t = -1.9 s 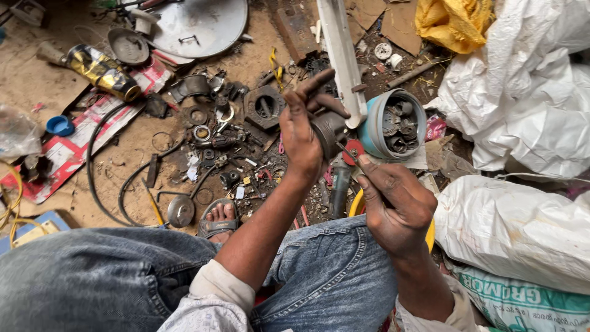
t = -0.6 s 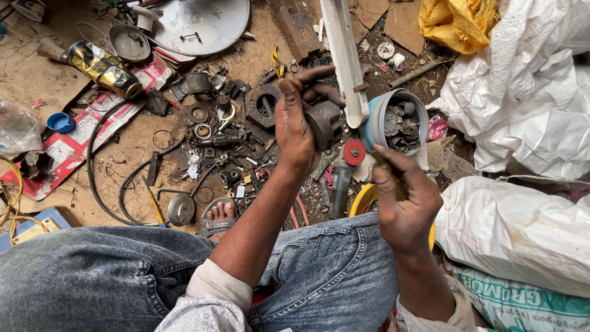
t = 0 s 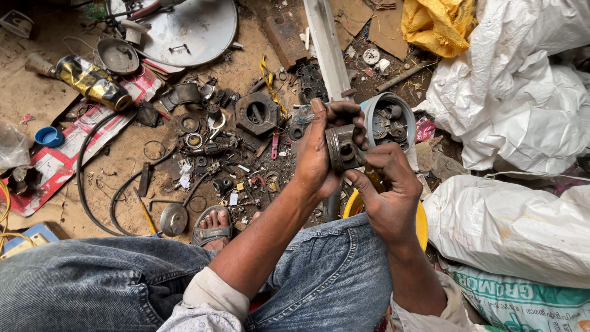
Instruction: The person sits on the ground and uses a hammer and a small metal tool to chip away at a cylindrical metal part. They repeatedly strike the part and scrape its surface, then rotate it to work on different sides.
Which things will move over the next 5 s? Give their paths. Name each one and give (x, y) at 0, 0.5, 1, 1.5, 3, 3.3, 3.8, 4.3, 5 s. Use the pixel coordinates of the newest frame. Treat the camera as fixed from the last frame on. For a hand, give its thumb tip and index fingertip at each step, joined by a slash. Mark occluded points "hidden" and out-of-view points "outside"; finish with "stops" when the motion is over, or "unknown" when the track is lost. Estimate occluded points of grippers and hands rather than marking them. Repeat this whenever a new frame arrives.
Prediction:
dark metal piston: (344, 148) (368, 147) (375, 148) (377, 149) (382, 143) (383, 138) (357, 142) (317, 137) (315, 137)
small yellow-handled screwdriver: (373, 175) (398, 155) (409, 149) (409, 150) (413, 163) (411, 165) (379, 172) (357, 176) (352, 174)
left hand: (310, 105)/(354, 113) (367, 199)/(376, 115) (374, 181)/(380, 123) (374, 192)/(383, 117) (375, 177)/(379, 119) (374, 172)/(374, 106) (305, 128)/(366, 111) (277, 106)/(331, 109) (277, 105)/(301, 99)
right hand: (346, 173)/(360, 160) (385, 159)/(384, 152) (401, 150)/(393, 147) (398, 151)/(396, 150) (397, 165)/(399, 156) (395, 165)/(398, 154) (352, 178)/(360, 169) (354, 181)/(350, 162) (347, 183)/(351, 163)

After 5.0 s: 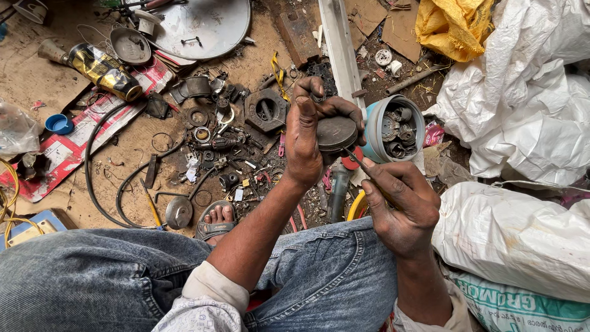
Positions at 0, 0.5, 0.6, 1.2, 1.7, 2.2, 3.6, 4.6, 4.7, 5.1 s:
dark metal piston: (336, 135) (326, 133) (327, 136) (326, 148) (315, 142) (313, 145) (310, 152) (316, 156) (319, 155) (327, 159)
small yellow-handled screwdriver: (371, 173) (367, 174) (368, 174) (362, 180) (350, 174) (348, 177) (342, 180) (348, 178) (356, 177) (359, 184)
left hand: (299, 100)/(322, 95) (293, 119)/(307, 103) (298, 129)/(309, 110) (305, 130)/(309, 119) (290, 126)/(295, 118) (287, 123)/(294, 120) (287, 120)/(300, 123) (290, 116)/(308, 125) (292, 119)/(309, 125) (303, 126)/(320, 131)
right hand: (365, 182)/(370, 163) (366, 183)/(367, 161) (367, 186)/(366, 164) (366, 188)/(359, 173) (352, 184)/(345, 165) (351, 184)/(344, 166) (348, 187)/(339, 172) (362, 194)/(346, 171) (375, 200)/(351, 171) (361, 190)/(357, 175)

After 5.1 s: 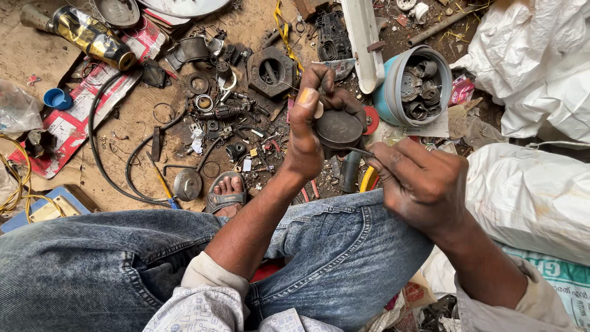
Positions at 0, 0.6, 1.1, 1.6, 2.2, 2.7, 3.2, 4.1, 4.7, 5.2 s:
dark metal piston: (338, 128) (333, 128) (307, 112) (346, 122) (310, 69) (274, 79) (272, 80) stops
small yellow-handled screwdriver: (375, 155) (374, 154) (384, 156) (397, 160) (331, 72) (290, 85) (294, 74) (294, 80) (286, 83) (293, 82)
left hand: (308, 91)/(331, 95) (309, 104)/(320, 96) (256, 72)/(286, 63) (298, 64)/(351, 51) (275, 88)/(265, 86) (279, 100)/(264, 69) (287, 95)/(263, 71) (278, 97)/(265, 68) stops
right hand: (378, 161)/(374, 145) (385, 171)/(374, 146) (507, 183)/(492, 187) (366, 165)/(382, 117) (311, 77)/(319, 59) (274, 87)/(283, 80) (291, 80)/(290, 70) (291, 84)/(287, 76) (287, 83)/(284, 76) (293, 83)/(289, 78)

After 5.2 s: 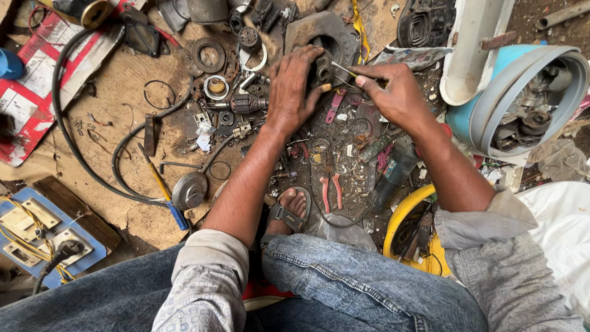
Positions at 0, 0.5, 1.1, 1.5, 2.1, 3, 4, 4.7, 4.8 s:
dark metal piston: (319, 70) (318, 72) (315, 70) (319, 73) (312, 77) (490, 311) outside outside outside
small yellow-handled screwdriver: (358, 77) (356, 81) (350, 73) (347, 67) (348, 86) (519, 284) hidden hidden hidden
left hand: (322, 92)/(318, 49) (321, 91)/(318, 52) (319, 92)/(314, 52) (317, 91)/(315, 56) (325, 92)/(303, 51) outside/(489, 218) outside outside outside
right hand: (357, 81)/(352, 68) (355, 82)/(348, 70) (352, 79)/(346, 68) (358, 72)/(351, 65) (340, 89)/(342, 83) (508, 286)/(519, 283) outside outside outside

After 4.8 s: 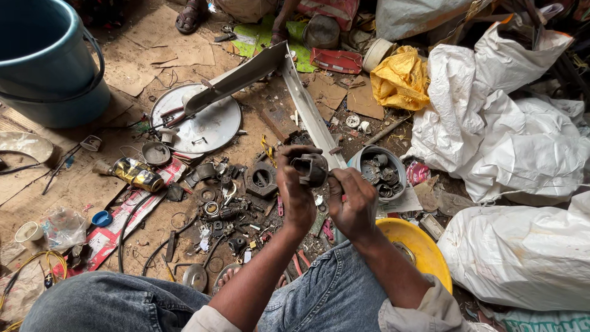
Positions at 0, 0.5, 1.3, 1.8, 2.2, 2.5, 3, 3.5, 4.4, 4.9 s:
dark metal piston: (311, 170) (312, 176) (308, 175) (300, 177) (302, 176) (300, 179) (307, 171) (306, 176) (303, 184) (317, 181)
left hand: (291, 172)/(303, 151) (299, 157)/(310, 157) (286, 159)/(312, 159) (283, 149)/(303, 155) (280, 152)/(307, 158) (278, 154)/(306, 163) (277, 145)/(312, 150) (286, 149)/(308, 160) (281, 157)/(305, 163) (296, 155)/(324, 161)
right hand: (330, 178)/(331, 172) (330, 187)/(331, 185) (325, 185)/(325, 184) (318, 190)/(317, 194) (323, 185)/(321, 188) (322, 185)/(321, 188) (330, 180)/(332, 173) (323, 192)/(327, 190) (330, 198)/(338, 187) (323, 203)/(334, 168)

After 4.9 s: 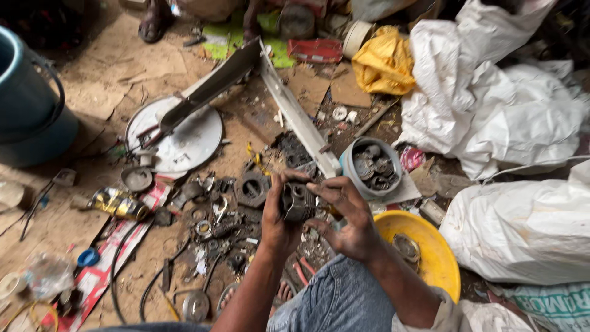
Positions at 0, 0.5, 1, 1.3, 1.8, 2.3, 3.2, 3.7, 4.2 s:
dark metal piston: (297, 201) (305, 193) (297, 190) (313, 194) (299, 209) (299, 204) (275, 195) (269, 192) (260, 196)
small yellow-handled screwdriver: (332, 209) (334, 199) (322, 196) (341, 200) (330, 208) (337, 212) (327, 220) (310, 211) (297, 213)
left hand: (270, 177)/(301, 179) (288, 188)/(304, 170) (269, 177)/(305, 166) (275, 205)/(313, 169) (259, 212)/(300, 186) (261, 196)/(305, 179) (255, 188)/(279, 170) (259, 194)/(269, 170) (261, 198)/(257, 177)
right hand: (306, 227)/(311, 187) (311, 212)/(312, 175) (295, 229)/(308, 170) (328, 217)/(327, 173) (319, 227)/(316, 190) (310, 220)/(320, 193) (312, 220)/(306, 197) (311, 221)/(302, 201) (303, 222)/(291, 205)

